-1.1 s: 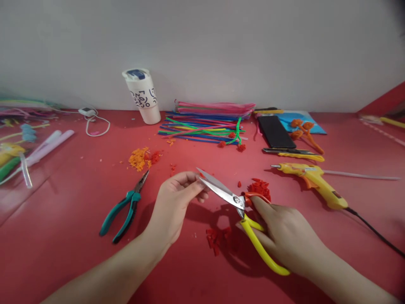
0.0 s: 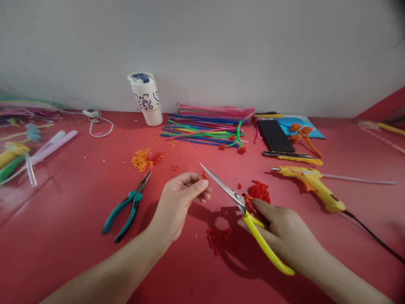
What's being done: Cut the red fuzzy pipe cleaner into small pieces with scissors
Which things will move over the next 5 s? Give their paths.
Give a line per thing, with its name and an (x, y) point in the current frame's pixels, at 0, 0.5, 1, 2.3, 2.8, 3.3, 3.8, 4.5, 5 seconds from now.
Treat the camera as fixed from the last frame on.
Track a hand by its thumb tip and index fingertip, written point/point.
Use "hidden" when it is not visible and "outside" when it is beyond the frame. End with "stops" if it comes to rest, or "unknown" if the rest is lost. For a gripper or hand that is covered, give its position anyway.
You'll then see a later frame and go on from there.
yellow and orange handled scissors: (243, 208) (265, 189) (260, 195) (240, 210) (242, 212) (242, 214) (247, 208) (250, 198) (273, 190)
small red pipe cleaner piece: (204, 177) (240, 212) (240, 215) (204, 178) (204, 176) (204, 177) (206, 178) (238, 215) (244, 216)
left hand: (208, 182)/(208, 186) (244, 216)/(245, 224) (242, 221)/(242, 224) (205, 182)/(206, 187) (207, 181)/(208, 185) (206, 182)/(207, 187) (208, 183)/(208, 187) (231, 222)/(237, 227) (244, 221)/(243, 227)
right hand: (240, 218)/(258, 224) (246, 209)/(244, 213) (245, 218)/(248, 220) (242, 223)/(252, 222) (242, 225)/(253, 222) (244, 227)/(257, 230) (245, 220)/(258, 224) (242, 216)/(247, 220) (250, 210)/(254, 220)

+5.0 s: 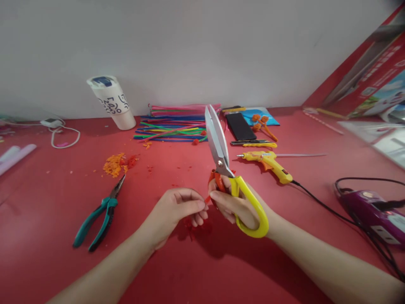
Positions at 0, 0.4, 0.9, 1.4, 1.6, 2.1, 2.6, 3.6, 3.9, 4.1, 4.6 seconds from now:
yellow and orange handled scissors: (228, 173) (230, 171) (222, 182) (230, 172) (226, 177) (227, 180) (231, 164) (219, 183) (212, 191) (210, 196) (216, 188)
small red pipe cleaner piece: hidden hidden hidden hidden hidden hidden hidden (194, 204) (205, 207) (204, 207) (206, 201)
left hand: (207, 203)/(207, 209) (210, 203)/(207, 208) (209, 207)/(206, 213) (205, 197)/(210, 206) (210, 203)/(213, 208) (209, 202)/(208, 210) (183, 193)/(187, 194) (191, 210)/(193, 205) (203, 211)/(200, 202) (204, 211)/(205, 204) (208, 205)/(208, 208)
right hand: (211, 193)/(216, 202) (212, 189)/(214, 196) (210, 201)/(212, 203) (215, 193)/(218, 196) (212, 195)/(214, 199) (217, 195)/(220, 199) (235, 178)/(240, 179) (216, 198)/(220, 199) (212, 209)/(213, 210) (209, 211)/(215, 212) (210, 204)/(217, 205)

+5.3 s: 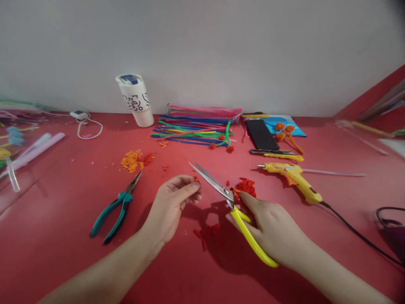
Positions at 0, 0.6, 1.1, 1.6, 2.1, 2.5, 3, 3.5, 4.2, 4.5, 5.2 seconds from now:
yellow and orange handled scissors: (232, 205) (237, 197) (239, 192) (235, 199) (231, 205) (228, 206) (228, 206) (227, 207) (227, 208) (228, 206) (244, 189)
small red pipe cleaner piece: (196, 180) (221, 208) (227, 207) (224, 210) (198, 179) (191, 175) (191, 174) (190, 174) (189, 173) (191, 175) (226, 210)
left hand: (199, 185)/(197, 186) (213, 215)/(217, 220) (222, 211)/(224, 213) (218, 213)/(221, 218) (200, 185)/(197, 185) (194, 180)/(194, 180) (193, 180)/(194, 180) (193, 180)/(194, 182) (193, 179)/(194, 181) (192, 179)/(195, 181) (226, 212)/(226, 216)
right hand: (231, 212)/(245, 215) (228, 211)/(236, 215) (232, 214)/(236, 215) (229, 214)/(235, 217) (230, 214)/(242, 215) (230, 216)/(241, 217) (230, 218)/(241, 219) (228, 218)/(240, 219) (227, 218)/(242, 223) (228, 213)/(246, 220) (226, 207)/(231, 210)

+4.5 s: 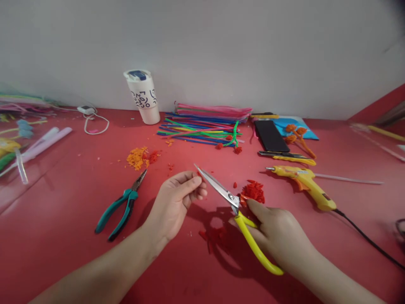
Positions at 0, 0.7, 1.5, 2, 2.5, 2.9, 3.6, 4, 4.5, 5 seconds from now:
yellow and orange handled scissors: (236, 209) (255, 192) (239, 209) (233, 210) (233, 209) (233, 211) (242, 201) (253, 194) (247, 198) (246, 200)
small red pipe cleaner piece: (199, 175) (235, 213) (204, 178) (197, 174) (196, 174) (196, 173) (207, 180) (235, 211) (232, 211) (220, 191)
left hand: (201, 180)/(203, 182) (236, 216)/(235, 219) (207, 183)/(205, 187) (198, 181)/(200, 183) (198, 179)/(199, 183) (199, 179)/(200, 181) (209, 185)/(209, 189) (238, 218)/(237, 220) (232, 214)/(229, 213) (222, 197)/(220, 198)
right hand: (236, 216)/(255, 224) (236, 211)/(241, 214) (237, 218)/(249, 218) (232, 222)/(246, 221) (233, 222)/(249, 225) (232, 223)/(249, 226) (235, 212)/(253, 221) (236, 209)/(238, 212) (238, 215)/(243, 216) (235, 215)/(254, 217)

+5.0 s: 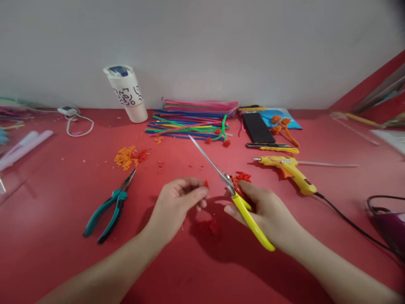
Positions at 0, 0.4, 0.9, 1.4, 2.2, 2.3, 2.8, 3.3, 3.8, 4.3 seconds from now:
yellow and orange handled scissors: (232, 191) (225, 202) (224, 202) (224, 203) (244, 177) (244, 179) (237, 186) (222, 199) stops
small red pipe cleaner piece: (206, 184) (186, 169) (184, 169) (184, 169) (223, 204) (225, 207) (215, 194) (183, 172) (182, 171) (180, 170)
left hand: (208, 190)/(207, 191) (189, 174)/(190, 178) (188, 174)/(188, 180) (188, 174)/(188, 179) (223, 208)/(224, 213) (225, 210)/(224, 214) (214, 199)/(214, 199) (187, 178)/(187, 181) (184, 177)/(183, 182) (183, 177)/(183, 181)
right hand: (222, 206)/(240, 206) (226, 210)/(237, 211) (225, 211)/(237, 212) (225, 211)/(240, 215) (225, 196)/(226, 202) (225, 201)/(229, 207) (223, 202)/(235, 207) (224, 211)/(236, 206) stops

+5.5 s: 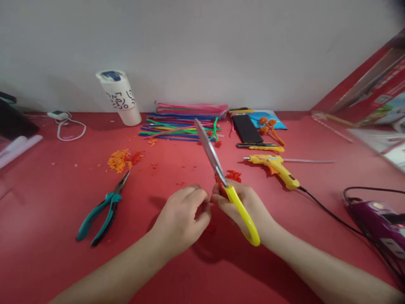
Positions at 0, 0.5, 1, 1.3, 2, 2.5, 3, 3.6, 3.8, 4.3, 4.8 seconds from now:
yellow and orange handled scissors: (225, 182) (223, 181) (240, 175) (250, 158) (236, 171) (221, 187) (225, 186) (223, 186) (234, 178) (250, 165) (247, 169)
small red pipe cleaner piece: hidden hidden hidden (188, 226) (188, 226) (208, 201) (212, 203) (211, 201) (217, 195) hidden hidden
left hand: (204, 206)/(206, 211) (208, 205)/(208, 208) (208, 201)/(206, 210) (187, 187)/(189, 183) (180, 221)/(191, 224) (206, 201)/(202, 199) (214, 206)/(210, 203) (212, 211)/(208, 200) (193, 195)/(196, 188) (197, 194)/(185, 162) (203, 165)/(192, 142)
right hand: (215, 196)/(218, 200) (214, 200)/(216, 203) (218, 192)/(221, 198) (239, 173)/(245, 180) (229, 183)/(232, 186) (216, 203)/(218, 203) (215, 205)/(218, 206) (213, 205)/(217, 207) (221, 196)/(225, 198) (234, 181)/(240, 188) (234, 185)/(238, 190)

